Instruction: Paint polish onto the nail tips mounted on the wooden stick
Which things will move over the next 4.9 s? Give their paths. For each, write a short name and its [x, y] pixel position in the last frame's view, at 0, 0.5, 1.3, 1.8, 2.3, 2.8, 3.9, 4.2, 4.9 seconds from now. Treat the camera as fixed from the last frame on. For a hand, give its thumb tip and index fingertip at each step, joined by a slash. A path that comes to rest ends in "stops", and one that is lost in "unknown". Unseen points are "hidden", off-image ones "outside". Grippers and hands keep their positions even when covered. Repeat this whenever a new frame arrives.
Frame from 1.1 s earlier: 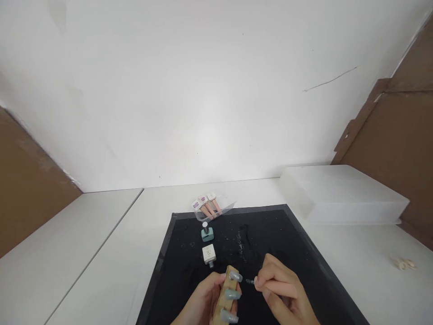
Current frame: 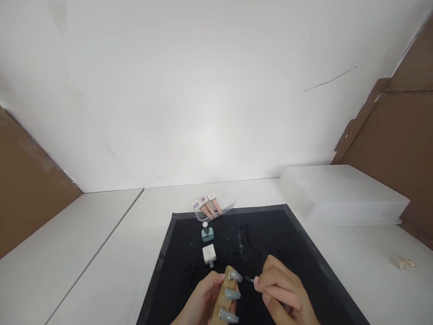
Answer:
wooden stick with nail tips: [223, 307] [225, 307] [225, 310] [225, 308] [226, 306] [227, 305] [231, 306] stops
teal nail tip on metal stand: [232, 294] [233, 298] [233, 306] [233, 297] [236, 290] [237, 287] [239, 287] [240, 286] [241, 284]
left hand: [226, 270]/[238, 293] [226, 272]/[243, 294] [227, 273]/[241, 294] [225, 271]/[242, 288] [226, 274]/[240, 285] [226, 274]/[240, 283] [230, 278]/[239, 280] stops
right hand: [263, 288]/[260, 300] [257, 289]/[248, 292] [257, 280]/[249, 286] [262, 274]/[265, 307] [262, 275]/[270, 309] [263, 274]/[271, 310] [261, 272]/[266, 306] [261, 273]/[267, 309] [255, 291]/[250, 303]

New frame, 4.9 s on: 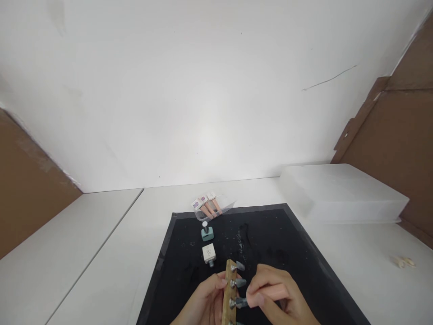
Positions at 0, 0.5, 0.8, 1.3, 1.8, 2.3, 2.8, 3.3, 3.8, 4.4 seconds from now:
pink-handled nail polish brush: [265, 295] [270, 288] [265, 295] [268, 293] [260, 296] [268, 291] [260, 296] [263, 294] [270, 289] [266, 285]
teal nail tip on metal stand: [239, 283] [237, 284] [238, 283] [236, 280] [235, 275] [232, 274] [234, 272] [233, 273] [231, 275] [235, 282]
left hand: [229, 278]/[237, 279] [228, 281]/[237, 280] [228, 278]/[237, 276] [226, 278]/[236, 277] [225, 275]/[234, 272] [223, 273]/[232, 273] [226, 272]/[234, 270] [225, 272]/[232, 273] [224, 273]/[232, 271] [230, 281]/[238, 275]
right hand: [253, 290]/[247, 302] [258, 279]/[259, 308] [255, 293]/[252, 300] [258, 291]/[258, 305] [254, 296]/[248, 300] [258, 285]/[260, 302] [257, 298]/[249, 301] [260, 298]/[256, 305] [259, 286]/[263, 303] [256, 276]/[261, 294]

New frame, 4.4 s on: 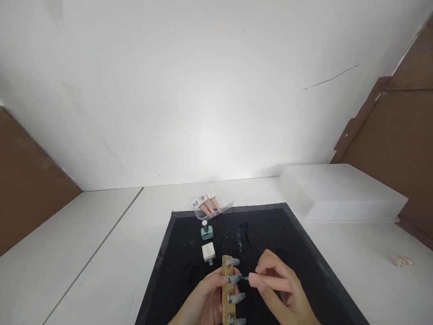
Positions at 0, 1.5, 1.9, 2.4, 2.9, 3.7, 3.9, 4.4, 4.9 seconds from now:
teal nail tip on metal stand: [235, 279] [240, 283] [242, 286] [241, 288] [242, 291] [239, 284] [239, 285] [234, 281] [235, 280]
left hand: [230, 277]/[238, 272] [235, 284]/[238, 272] [235, 290]/[240, 272] [235, 292]/[239, 271] [235, 296]/[241, 274] [233, 283]/[239, 268] [233, 286]/[239, 272] [230, 278]/[238, 267] [231, 277]/[241, 267]
right hand: [256, 273]/[261, 290] [257, 277]/[266, 294] [255, 274]/[261, 291] [259, 276]/[264, 296] [256, 268]/[261, 286] [253, 278]/[255, 291] [253, 271]/[259, 288] [257, 277]/[257, 285] [252, 281]/[249, 287]

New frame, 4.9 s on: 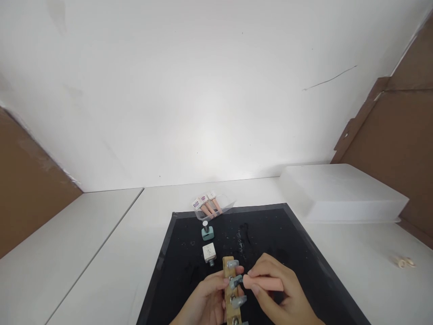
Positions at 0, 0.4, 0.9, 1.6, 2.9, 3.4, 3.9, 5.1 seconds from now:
pink-handled nail polish brush: [260, 283] [267, 278] [259, 288] [268, 283] [267, 290] [267, 280] [269, 275] [269, 278]
teal nail tip on metal stand: [235, 282] [234, 282] [236, 280] [235, 281] [241, 287] [241, 290] [239, 285] [239, 290]
left hand: [231, 279]/[241, 269] [230, 279]/[241, 269] [233, 277]/[242, 269] [230, 279]/[240, 269] [234, 290]/[240, 271] [236, 294]/[240, 273] [232, 290]/[238, 270] [232, 287]/[242, 271]
right hand: [252, 282]/[249, 289] [259, 274]/[255, 285] [254, 290]/[244, 288] [259, 280]/[256, 288] [256, 287]/[255, 296] [259, 276]/[261, 293] [267, 262]/[251, 275] [254, 271]/[255, 291]

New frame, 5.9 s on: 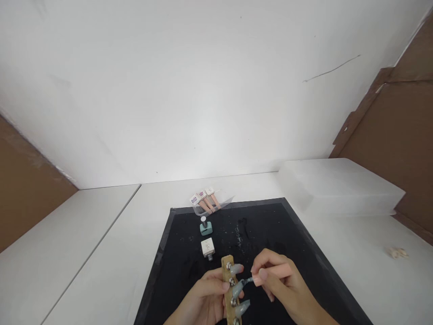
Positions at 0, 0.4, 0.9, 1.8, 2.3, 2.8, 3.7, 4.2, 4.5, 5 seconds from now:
teal nail tip on metal stand: [237, 288] [238, 289] [239, 289] [239, 287] [240, 288] [241, 287] [240, 286] [241, 287] [239, 286] [246, 274]
right hand: [254, 266]/[255, 288] [255, 269]/[256, 291] [254, 269]/[256, 291] [261, 272]/[257, 290] [256, 273]/[253, 294] [259, 274]/[256, 291] [257, 274]/[253, 287] [251, 284]/[254, 291] [255, 274]/[254, 281] [258, 260]/[259, 278]

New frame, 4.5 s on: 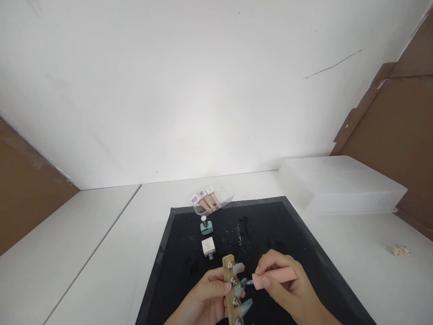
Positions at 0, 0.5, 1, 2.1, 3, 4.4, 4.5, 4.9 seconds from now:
wooden stick with nail tips: [233, 300] [233, 299] [229, 289] outside [220, 324] [232, 303] [233, 300] [238, 297]
pink-handled nail polish brush: [270, 277] [272, 268] [277, 243] [265, 267] [236, 297] [269, 259] [266, 261] [261, 261]
teal nail tip on metal stand: [239, 288] [246, 275] [253, 274] [245, 272] [220, 295] [232, 280] [234, 278] [237, 275]
left hand: [232, 284]/[240, 268] [232, 287]/[240, 271] [227, 268]/[235, 255] [210, 282]/[221, 269] [215, 300]/[226, 301] [227, 271]/[235, 277] [229, 271]/[233, 276] [237, 274]/[237, 275]
right hand: [256, 276]/[255, 283] [259, 262]/[260, 280] [265, 238]/[256, 240] [251, 280]/[252, 263] [222, 303]/[216, 299] [271, 258]/[262, 271] [265, 256]/[259, 275] [258, 254]/[256, 272]

